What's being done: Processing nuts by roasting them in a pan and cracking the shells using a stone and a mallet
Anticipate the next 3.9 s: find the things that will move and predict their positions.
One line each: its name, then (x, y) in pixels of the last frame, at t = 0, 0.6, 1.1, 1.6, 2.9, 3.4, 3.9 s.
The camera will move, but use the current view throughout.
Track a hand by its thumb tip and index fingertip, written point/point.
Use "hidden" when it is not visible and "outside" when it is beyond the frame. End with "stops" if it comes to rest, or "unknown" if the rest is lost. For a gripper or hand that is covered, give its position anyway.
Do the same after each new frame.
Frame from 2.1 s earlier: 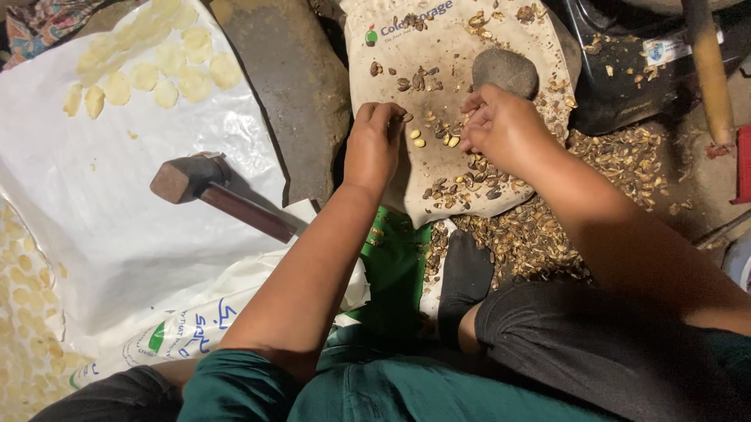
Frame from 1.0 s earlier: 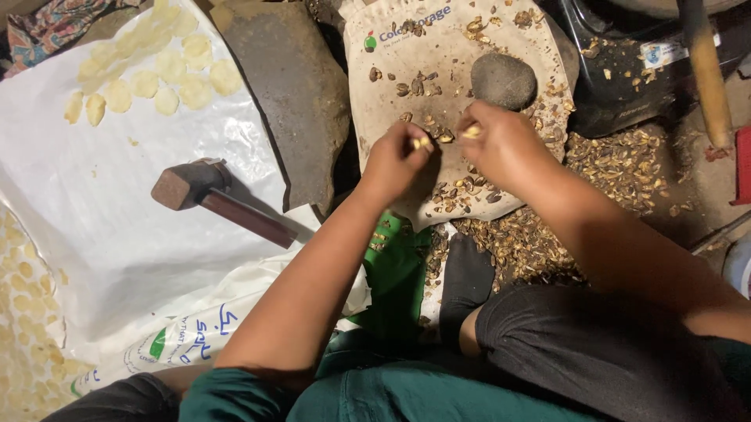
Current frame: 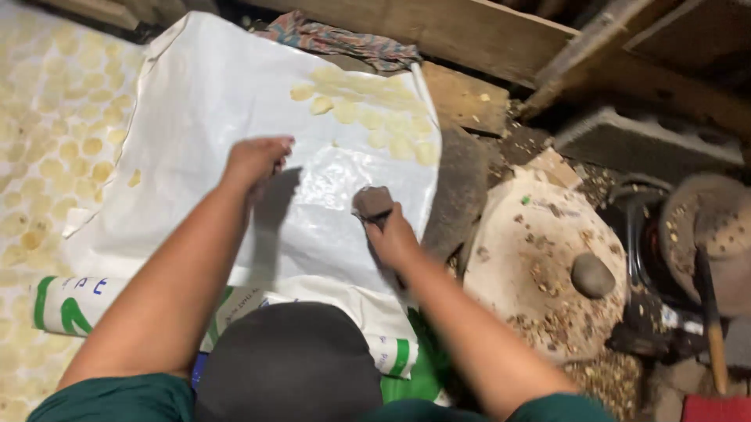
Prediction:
square-headed mallet with wooden handle: (377, 213) (395, 118) (378, 125) (365, 84) (372, 123) (346, 93) (343, 60)
pair of pale shelled kernels: hidden (347, 140) (334, 145) hidden (309, 143) hidden hidden
left hand: (288, 144)/(290, 145) (350, 147)/(346, 143) (340, 147)/(336, 141) (339, 147)/(343, 145) (313, 145)/(311, 141) (327, 139)/(317, 129) (323, 141)/(321, 123)
right hand: (366, 224)/(386, 211) (375, 132)/(396, 140) (366, 132)/(389, 137) (359, 92)/(371, 92) (364, 131)/(387, 128) (344, 108)/(352, 98) (339, 69)/(351, 72)

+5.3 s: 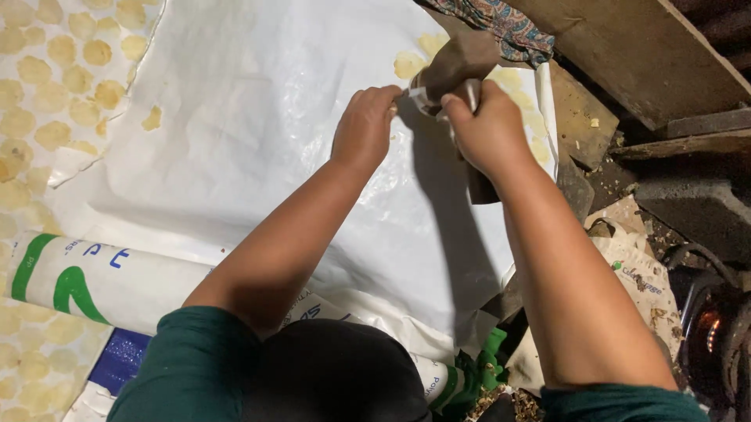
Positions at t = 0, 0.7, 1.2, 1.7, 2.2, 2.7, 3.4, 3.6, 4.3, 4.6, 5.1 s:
square-headed mallet with wooden handle: (462, 91) (449, 63) (446, 52) (424, 96) (424, 103) (461, 242) stops
perforated ladle with wooden handle: (734, 390) (734, 390) (734, 390) (734, 390) (734, 390) (734, 390) (734, 390) (681, 390) (677, 412) (671, 401) outside
batch of roasting brown nuts: hidden hidden hidden hidden hidden hidden (684, 319) (684, 319) (692, 344) (702, 347) (711, 367)
left hand: (389, 113)/(398, 95) (370, 134)/(373, 112) (368, 132)/(373, 117) (367, 125)/(373, 118) (364, 127)/(372, 120) (385, 118)/(384, 107) (373, 214)/(367, 164) (365, 226)/(356, 159) (330, 200)/(357, 111) (327, 196)/(353, 105) (329, 197)/(361, 107)
right hand: (436, 106)/(462, 107) (435, 77)/(455, 75) (435, 65)/(453, 61) (410, 112)/(437, 109) (412, 119)/(439, 111) (447, 255)/(468, 253) (705, 419)/outside (667, 417)/outside outside outside/(665, 410) outside

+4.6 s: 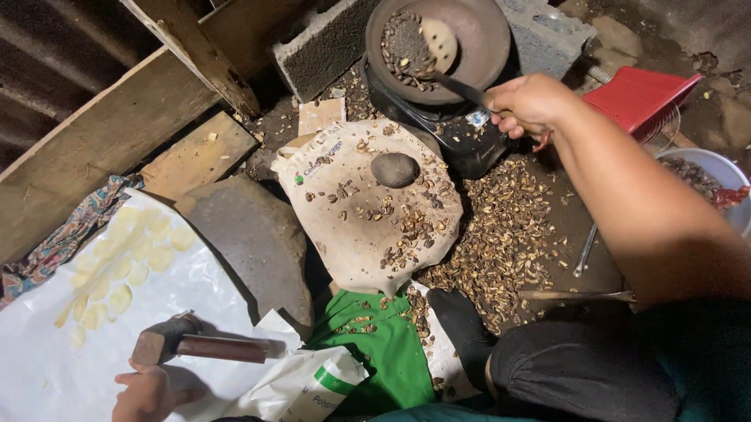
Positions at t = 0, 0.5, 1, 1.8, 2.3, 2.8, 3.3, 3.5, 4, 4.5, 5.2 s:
perforated ladle with wooden handle: (472, 94) (510, 48) (517, 68) (474, 87) (469, 94) (475, 92) (487, 98) (472, 97) (465, 94) (465, 93) (463, 107)
batch of roasting brown nuts: (406, 49) (417, 53) (417, 53) (420, 42) (417, 47) (429, 44) (429, 63) (417, 65) (418, 39) (425, 45) (413, 63)
left hand: (202, 396)/(129, 364) (194, 402)/(122, 365) (194, 404)/(122, 366) (192, 399)/(124, 362) (165, 374)/(118, 371) (186, 402)/(114, 366) (175, 390)/(113, 378) (187, 406)/(118, 375) (173, 396)/(119, 370) (178, 406)/(112, 373) (186, 408)/(112, 374)
right hand: (491, 105)/(482, 104) (531, 103)/(528, 68) (554, 106)/(542, 90) (497, 102)/(493, 97) (492, 111)/(487, 107) (501, 109)/(502, 109) (525, 117)/(518, 110) (510, 109)/(504, 109) (494, 117)/(488, 111) (494, 115)/(489, 110) (493, 123)/(490, 120)

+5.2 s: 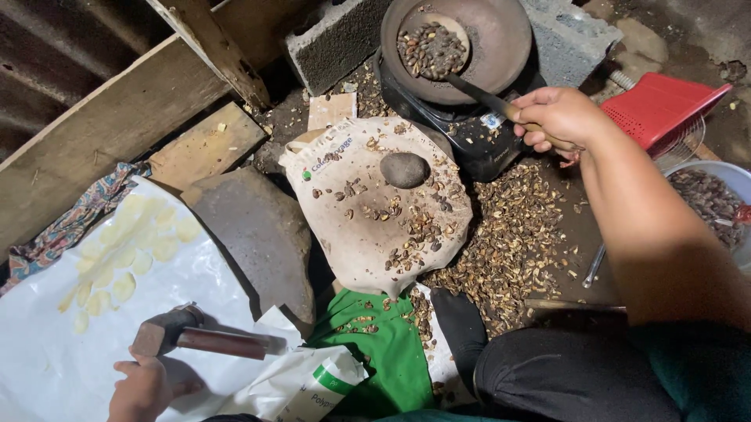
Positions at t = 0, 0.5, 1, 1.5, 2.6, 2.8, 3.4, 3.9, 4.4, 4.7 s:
perforated ladle with wooden handle: (483, 97) (489, 93) (491, 94) (493, 92) (521, 92) (502, 94) (536, 83) (527, 78) (513, 95) (506, 99)
batch of roasting brown nuts: (431, 50) (439, 44) (440, 46) (443, 44) (462, 57) (439, 60) (475, 48) (465, 36) (449, 67) (441, 65)
left hand: (199, 390)/(130, 354) (192, 391)/(128, 354) (192, 385)/(125, 355) (196, 391)/(128, 355) (174, 379)/(133, 357) (188, 387)/(136, 362) (193, 394)/(131, 366) (192, 396)/(134, 367) (187, 393)/(159, 369) (193, 394)/(135, 365)
right hand: (515, 116)/(512, 112) (522, 113)/(518, 108) (532, 114)/(521, 108) (524, 113)/(518, 108) (566, 116)/(554, 105) (552, 110)/(539, 110) (571, 107)/(567, 94) (567, 99)/(557, 86) (569, 110)/(553, 103) (558, 111)/(541, 106)

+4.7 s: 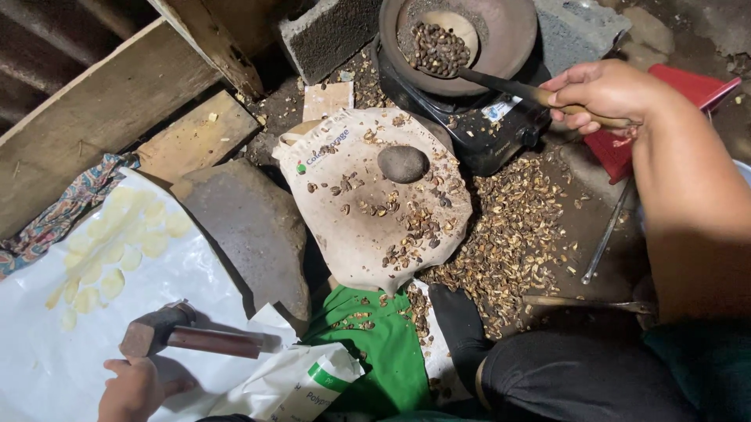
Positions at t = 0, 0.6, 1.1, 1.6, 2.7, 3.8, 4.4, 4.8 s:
round grey stone: (404, 163) (404, 163) (404, 163) (404, 163) (404, 163) (404, 163) (379, 193) (368, 192)
perforated ladle with wooden handle: (507, 87) (531, 74) (511, 86) (514, 83) (412, 109) stops
batch of roasting brown nuts: (439, 50) (467, 13) (449, 42) (449, 39) (432, 69) stops
handful of brown nuts: hidden hidden hidden hidden (439, 44) hidden (359, 207) (342, 212)
right hand: (558, 100)/(541, 94) (584, 102)/(567, 86) (556, 111)/(544, 99) (562, 107)/(549, 97) (446, 34)/(457, 30) (387, 225)/(387, 214) (378, 204)/(373, 177) (366, 199)/(362, 175)

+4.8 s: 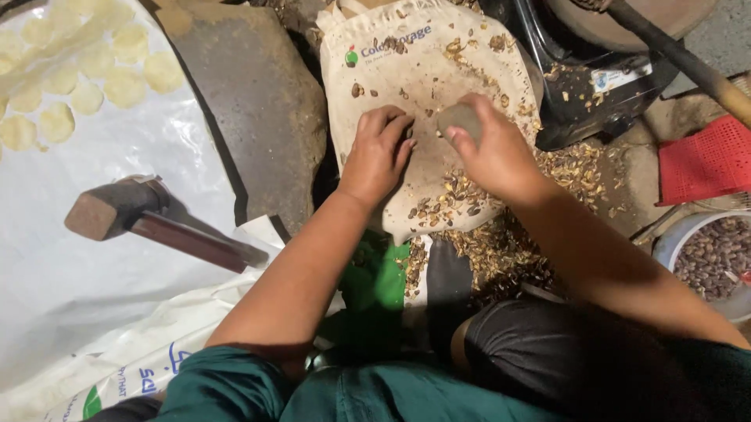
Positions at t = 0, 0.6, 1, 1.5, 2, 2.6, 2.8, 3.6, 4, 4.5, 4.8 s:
round grey stone: (460, 124) (456, 155) (431, 137) (436, 136) (449, 149) (415, 137) (433, 119) (407, 133) (418, 126) (382, 139) (403, 119)
handful of brown nuts: (407, 132) (423, 141) (415, 139) (404, 137) (410, 134) (389, 141) (382, 144) (370, 138) (387, 142) stops
left hand: (412, 142)/(412, 125) (423, 145)/(426, 124) (403, 142)/(403, 128) (408, 139)/(404, 132) (416, 148)/(414, 125) (389, 152)/(389, 132) (390, 156)/(387, 133) (382, 142)/(374, 133) (388, 146)/(368, 117) (379, 150)/(353, 113) (389, 151)/(356, 113)
right hand: (451, 132)/(456, 100) (451, 169)/(453, 133) (431, 153)/(426, 116) (433, 140)/(438, 114) (441, 159)/(450, 131) (417, 151)/(410, 115) (428, 130)/(423, 97) (404, 150)/(396, 118) (413, 135)/(415, 104) (381, 149)/(375, 115) (393, 130)/(394, 100)

